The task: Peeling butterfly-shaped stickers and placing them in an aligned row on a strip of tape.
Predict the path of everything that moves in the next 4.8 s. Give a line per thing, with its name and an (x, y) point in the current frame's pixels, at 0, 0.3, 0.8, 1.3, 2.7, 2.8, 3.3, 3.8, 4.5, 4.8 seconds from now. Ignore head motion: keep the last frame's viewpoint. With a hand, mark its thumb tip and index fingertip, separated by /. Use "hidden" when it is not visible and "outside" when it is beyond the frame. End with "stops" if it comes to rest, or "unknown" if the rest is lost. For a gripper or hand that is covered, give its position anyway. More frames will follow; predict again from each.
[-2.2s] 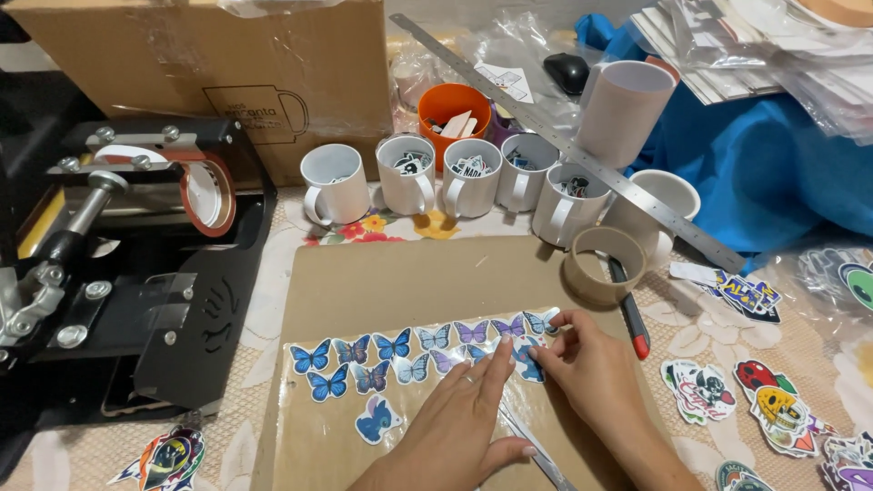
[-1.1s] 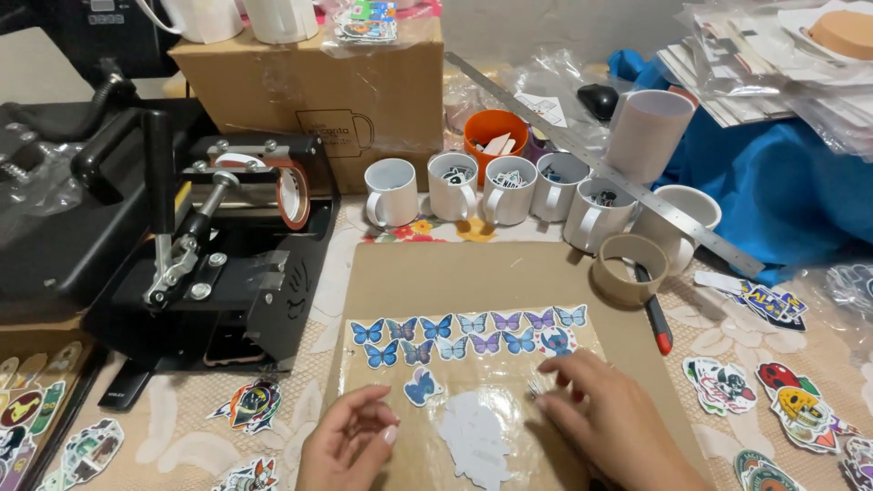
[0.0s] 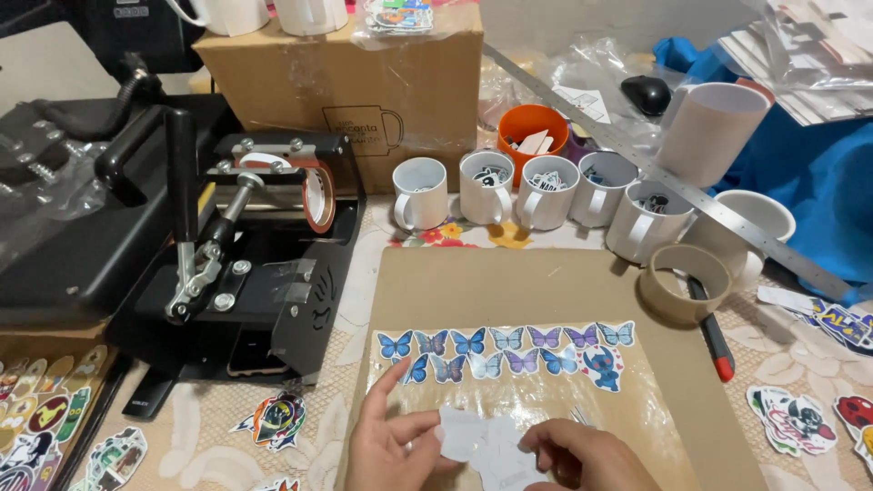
stack of white-backed die-cut stickers: (505, 454) (499, 458) (502, 458) (500, 453) (495, 458) (495, 462) (492, 456) (497, 458) (498, 453) (463, 471)
small blue Stitch sticker: (460, 434) (462, 452) (466, 485) (480, 463) (463, 481) hidden hidden hidden hidden hidden
left hand: (439, 434)/(402, 362) (464, 464)/(432, 386) (444, 479)/(419, 411) (474, 462)/(427, 397) (454, 470)/(420, 413) (469, 471)/(433, 415) (485, 477)/(445, 415) (475, 484)/(437, 425) (437, 484)/(402, 420) outside/(393, 411)
right hand: (517, 489)/(525, 456) (506, 487)/(505, 440) (529, 482)/(518, 438) (527, 445)/(509, 443) (532, 479)/(528, 417) (520, 488)/(521, 441) outside/(505, 446) (590, 402)/(573, 408) outside/(509, 413) outside/(490, 432)

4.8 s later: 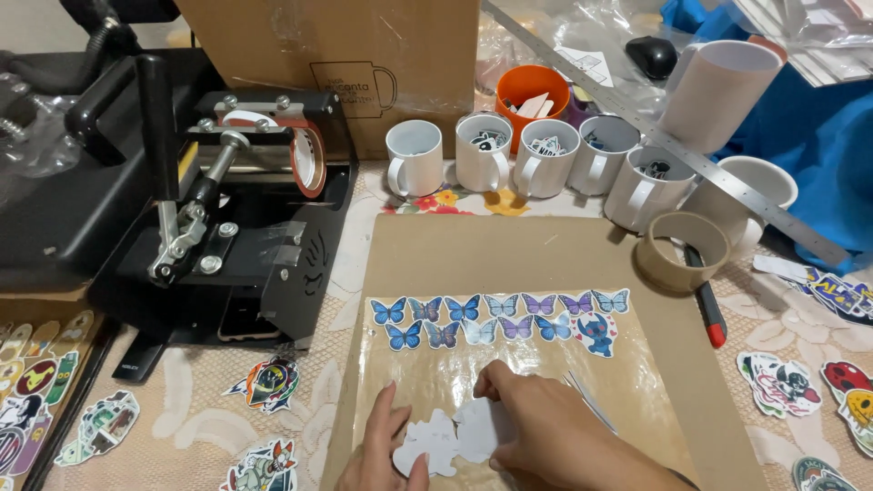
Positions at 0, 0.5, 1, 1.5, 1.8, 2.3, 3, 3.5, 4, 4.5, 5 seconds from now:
stack of white-backed die-cut stickers: (457, 436) (484, 421) (472, 419) (485, 430) (453, 421) (444, 419) (472, 423) (489, 416) (477, 427) (477, 436) (476, 425)
rounded white-backed sticker: hidden hidden (541, 412) (542, 428) (551, 436) (528, 415) (534, 476) (575, 468) (582, 454) (547, 474) (547, 481)
left hand: (423, 460)/(387, 380) (475, 433)/(441, 376) (464, 437)/(425, 372) (485, 451)/(440, 379) (462, 445)/(418, 373) (445, 438)/(429, 384) (461, 444)/(435, 374) (458, 443)/(439, 381) (466, 443)/(438, 385) (470, 451)/(418, 372) (464, 438)/(417, 369)
right hand: (499, 467)/(484, 399) (504, 420)/(491, 409) (548, 400)/(543, 378) (533, 423)/(521, 411) (532, 427)/(545, 383) (538, 414)/(528, 399) (504, 428)/(510, 426) (528, 422)/(518, 423) (527, 426)/(526, 423) (544, 404)/(535, 399) (504, 447)/(512, 427)

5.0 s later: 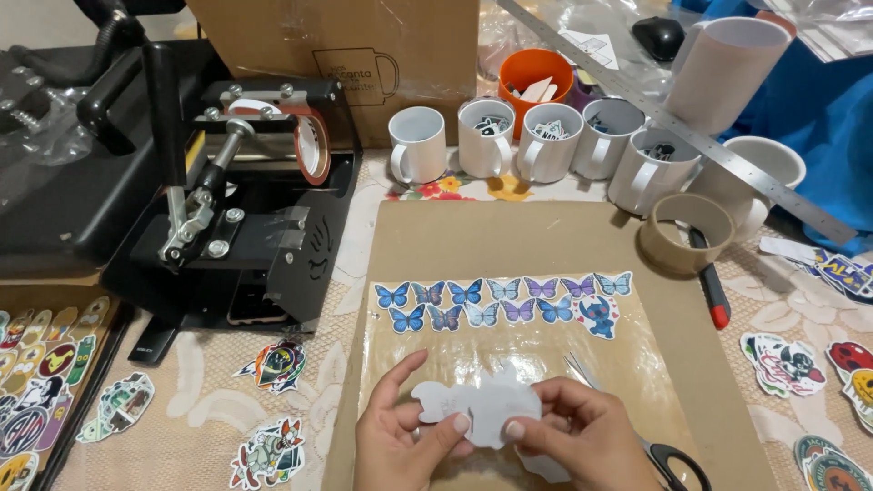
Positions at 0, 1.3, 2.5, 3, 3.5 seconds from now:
stack of white-backed die-cut stickers: (480, 409) (481, 417) (482, 406) (437, 426) (437, 426)
left hand: (468, 420)/(423, 354) (472, 424)/(445, 370) (454, 422)/(391, 350) unknown
right hand: (508, 430)/(516, 411) (575, 413)/(565, 368) (497, 405)/(495, 383) (323, 260)/(328, 271) (305, 242)/(322, 249)

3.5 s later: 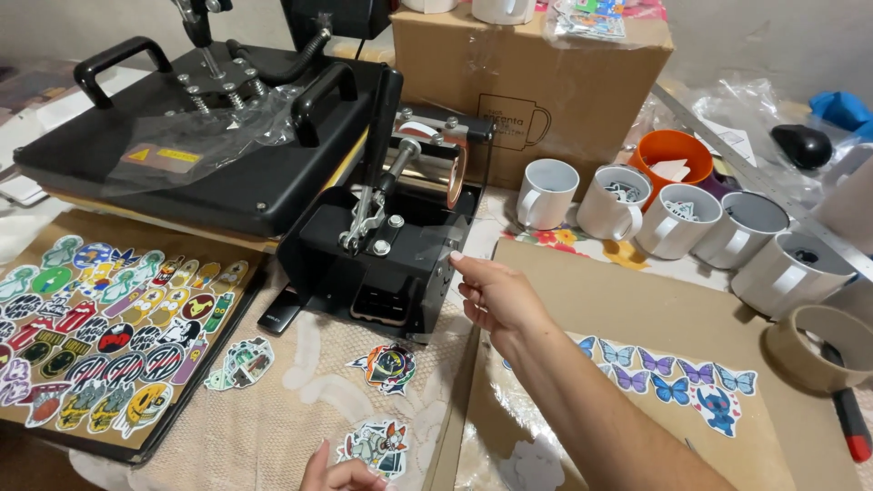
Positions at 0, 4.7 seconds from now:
left hand: (376, 483)/(321, 442) (494, 416)/(555, 429)
right hand: (452, 257)/(463, 267) outside

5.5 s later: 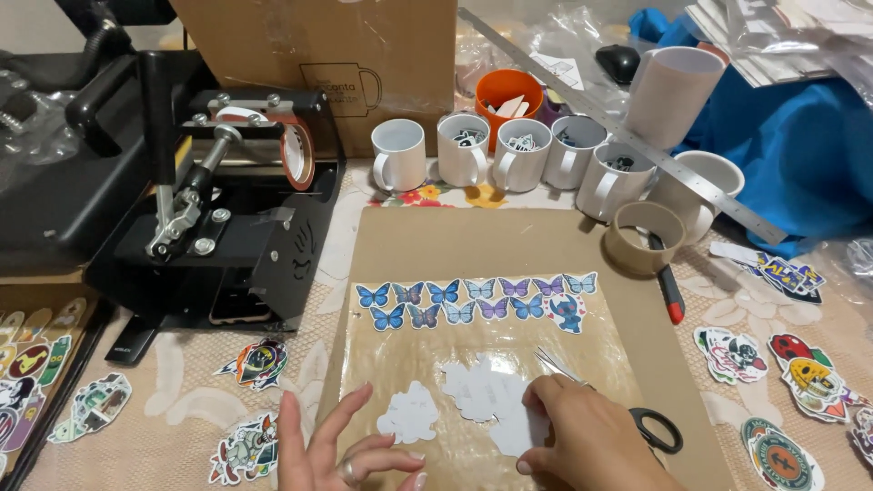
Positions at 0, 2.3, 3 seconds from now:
rounded white-backed sticker: (516, 432) (502, 452) (503, 452)
left hand: (403, 478)/(290, 386) (453, 476)/(395, 386) (515, 488)/(491, 450)
right hand: (522, 472)/(536, 416) outside (501, 451)/(509, 465)

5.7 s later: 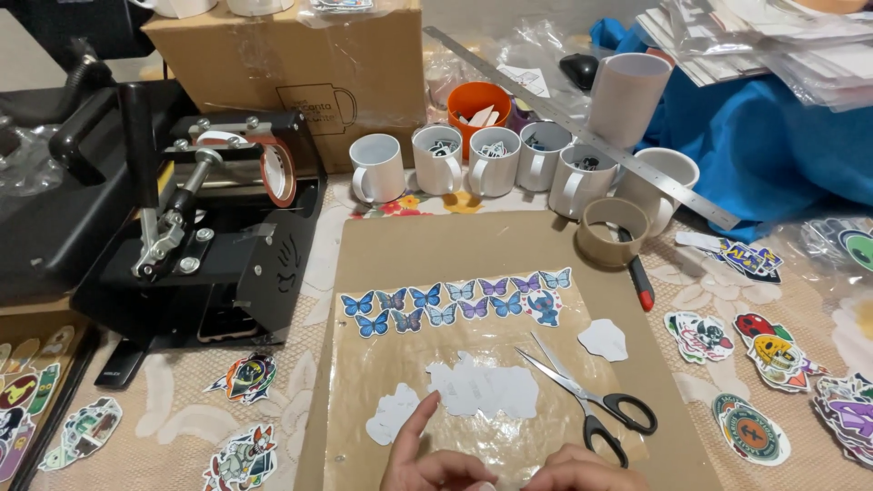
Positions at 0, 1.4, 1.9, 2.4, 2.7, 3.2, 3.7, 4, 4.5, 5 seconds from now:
black-handled scissors: (581, 396) hidden hidden hidden (584, 401) (578, 426) stops
small blue Stitch sticker: hidden hidden hidden hidden hidden hidden (391, 402) (408, 402) (420, 394) (422, 397)
left hand: (491, 482)/(436, 396) (542, 453)/(485, 345) (532, 450)/(482, 353) (396, 439)/(322, 360) (193, 441)/(317, 395) (173, 468)/(291, 407) (240, 470)/(244, 414) (355, 478)/(219, 404) (422, 451)/(287, 358) (446, 445)/(314, 347)

